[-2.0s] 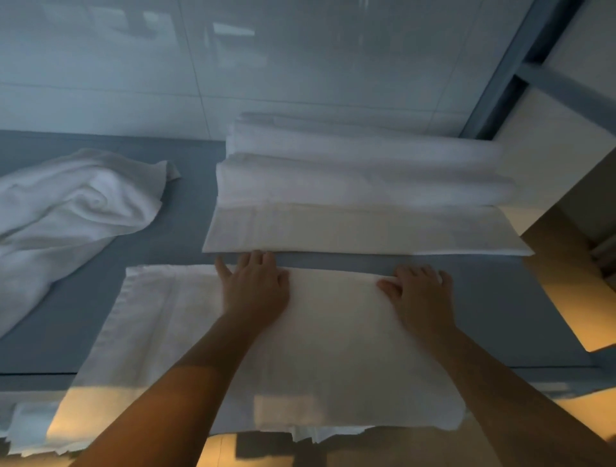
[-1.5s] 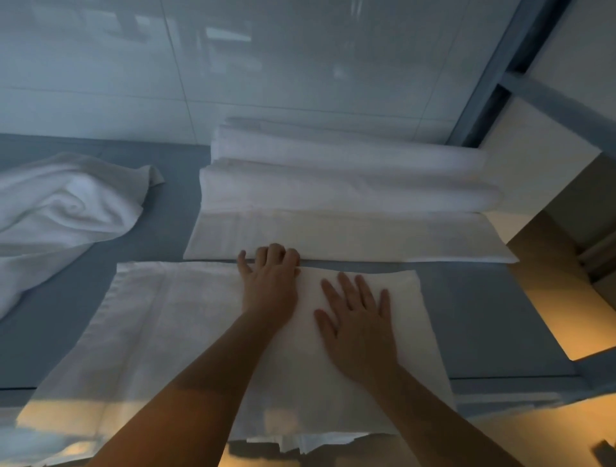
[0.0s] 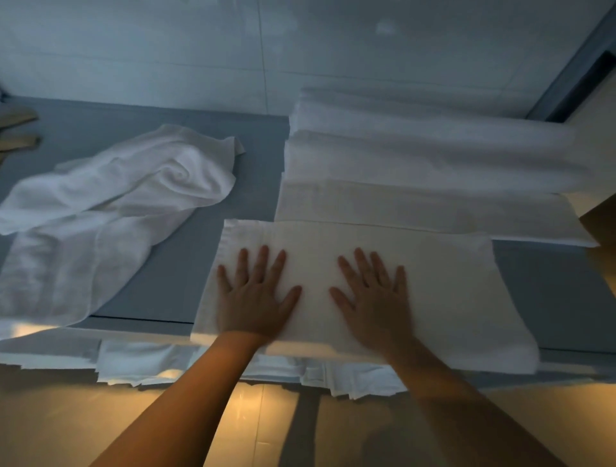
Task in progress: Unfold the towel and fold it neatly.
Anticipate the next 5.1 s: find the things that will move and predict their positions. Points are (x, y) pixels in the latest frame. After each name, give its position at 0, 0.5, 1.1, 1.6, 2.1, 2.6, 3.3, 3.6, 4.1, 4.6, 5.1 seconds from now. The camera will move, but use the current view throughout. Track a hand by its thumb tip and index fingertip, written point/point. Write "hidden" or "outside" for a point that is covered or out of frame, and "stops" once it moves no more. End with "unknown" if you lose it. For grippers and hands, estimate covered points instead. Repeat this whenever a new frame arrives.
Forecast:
white towel: (361, 292) (352, 289) (353, 293) (356, 291) (357, 294) (280, 293) (198, 261) (205, 233) (211, 256) (204, 255) (210, 249)
left hand: (296, 285)/(280, 247) (393, 306)/(385, 274) (399, 314)/(385, 273) (402, 316)/(386, 274) (381, 324)/(372, 282) (213, 267)/(203, 237) (190, 229)/(201, 196) (207, 188)/(210, 167) (208, 199)/(203, 173) (196, 248)/(205, 217) (202, 242)/(205, 214)
right hand: (337, 289)/(343, 260) (389, 309)/(390, 279) (446, 279)/(457, 252) (456, 262)/(482, 240) (374, 278)/(361, 253) (269, 280)/(273, 251) (194, 246)/(216, 220) (196, 216)/(225, 196) (202, 251)/(230, 236) (214, 247)/(227, 221) (216, 239)/(226, 212)

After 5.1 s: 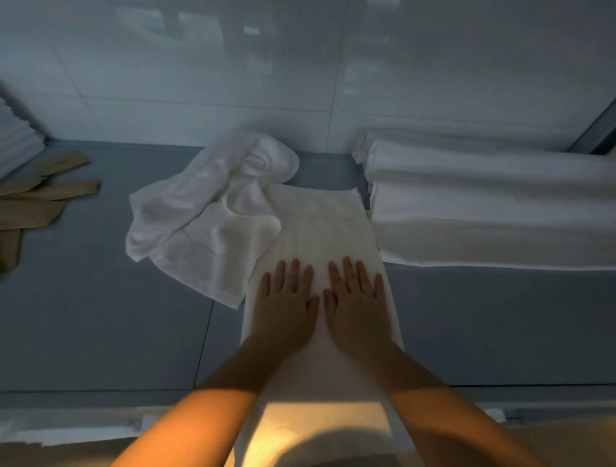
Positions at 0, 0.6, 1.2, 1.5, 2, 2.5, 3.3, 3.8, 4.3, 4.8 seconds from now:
white towel: (321, 299) (316, 270) (319, 266) (318, 268) (318, 282) (329, 366) outside (335, 389) (320, 362) (317, 363)
left hand: (313, 292)/(308, 260) (310, 277)/(302, 246) (303, 320)/(301, 290) (282, 327)/(271, 299) (252, 425)/(296, 365) outside outside (232, 324)/(229, 299) (254, 286)/(254, 281) (297, 323)/(299, 295)
right hand: (329, 287)/(333, 257) (321, 290)/(325, 261) (318, 326)/(318, 293) (364, 324)/(372, 291) (366, 412)/(332, 359) outside outside (426, 312)/(427, 304) (383, 293)/(387, 300) (317, 325)/(322, 291)

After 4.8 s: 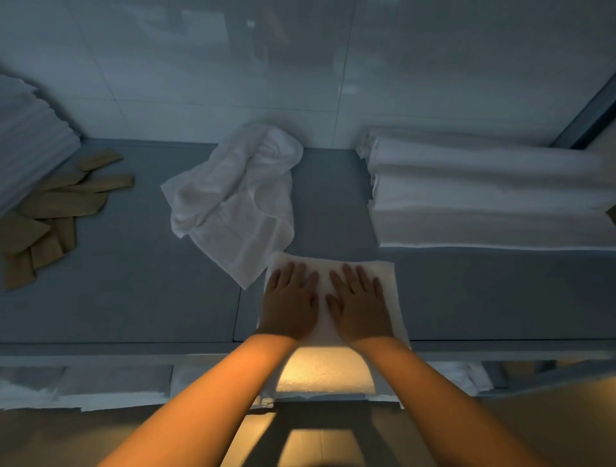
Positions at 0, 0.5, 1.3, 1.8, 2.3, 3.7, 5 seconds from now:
white towel: (330, 323) (330, 292) (324, 287) (325, 287) (326, 291) (329, 295) (426, 306)
left hand: (314, 291)/(314, 269) (314, 263)/(307, 237) (316, 294)/(307, 280) (313, 296)/(309, 270) (315, 299)/(295, 265) (299, 304)/(298, 284) (430, 312)/(435, 292)
right hand: (330, 292)/(333, 266) (321, 267)/(322, 243) (319, 285)/(320, 259) (349, 285)/(358, 260) (310, 241)/(309, 222) (355, 296)/(364, 273) (527, 330)/(507, 319)

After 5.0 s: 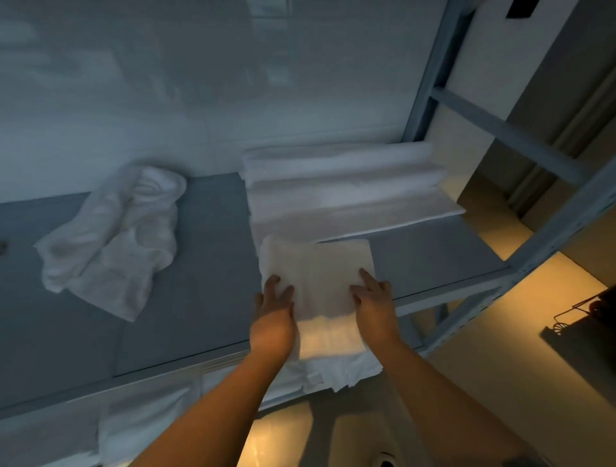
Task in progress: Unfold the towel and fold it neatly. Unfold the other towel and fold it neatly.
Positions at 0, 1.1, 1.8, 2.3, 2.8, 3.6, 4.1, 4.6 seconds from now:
white towel: (322, 296) (409, 266) (420, 249) stops
white towel: (117, 239) (117, 239) (117, 239) (117, 239) (117, 239) (137, 260) (146, 290) (143, 290)
left hand: (286, 303)/(291, 285) (418, 265)/(397, 245) (338, 255)/(308, 245) (181, 318)/(151, 311) (86, 335)/(66, 320) (126, 336)/(125, 318) (147, 364)/(146, 355) (161, 318)/(158, 287)
right hand: (363, 297)/(352, 292) (443, 254)/(449, 234) (367, 244)/(360, 227) (227, 301)/(222, 281) (135, 322)/(139, 303) (137, 335)/(133, 312) (156, 362)/(157, 341) (181, 301)/(183, 295)

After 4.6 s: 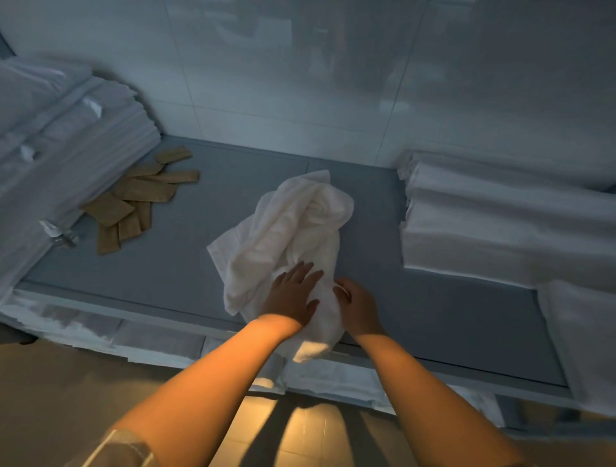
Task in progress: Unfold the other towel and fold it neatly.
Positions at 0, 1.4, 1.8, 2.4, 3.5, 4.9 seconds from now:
white towel: (287, 255) (346, 313) (336, 342) (308, 355) (308, 377) (277, 379)
left hand: (316, 296)/(319, 265) (203, 260)/(223, 254) (200, 251)/(216, 262) (252, 303)/(236, 329) (300, 320)/(288, 334) (279, 315)/(266, 323)
right hand: (337, 287)/(334, 281) (523, 280)/(519, 297) (511, 292)/(508, 307) (346, 267)/(324, 273) (323, 308)/(334, 362) (335, 379)/(340, 364)

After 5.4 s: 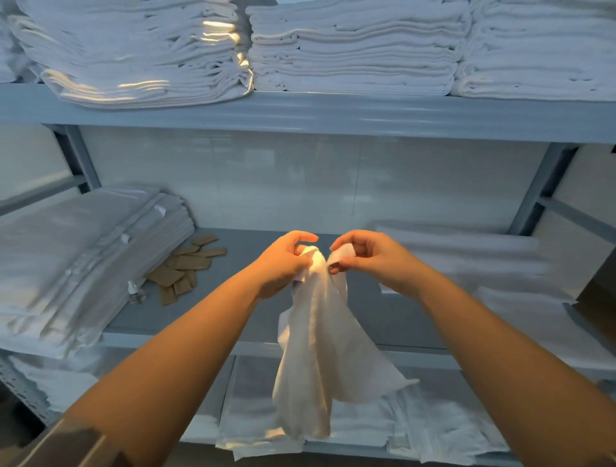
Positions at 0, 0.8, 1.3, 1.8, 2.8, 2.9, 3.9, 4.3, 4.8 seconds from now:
white towel: (322, 347) (324, 351) (325, 343) (324, 335) (247, 293) (246, 304) (273, 305) (291, 308) (292, 298)
left hand: (308, 262)/(318, 246) (330, 236)/(336, 247) (320, 239)/(328, 235) (303, 217)/(320, 220) (155, 183)/(173, 177) (137, 204)/(156, 198) (188, 248)/(189, 245) (223, 254)/(226, 250) (273, 256)/(272, 247)
right hand: (339, 261)/(332, 255) (321, 250)/(330, 248) (328, 257)/(334, 260) (346, 269)/(339, 267) (358, 316)/(360, 321) (368, 304)/(366, 303) (379, 258)/(377, 257) (358, 258)/(357, 257) (316, 260)/(320, 249)

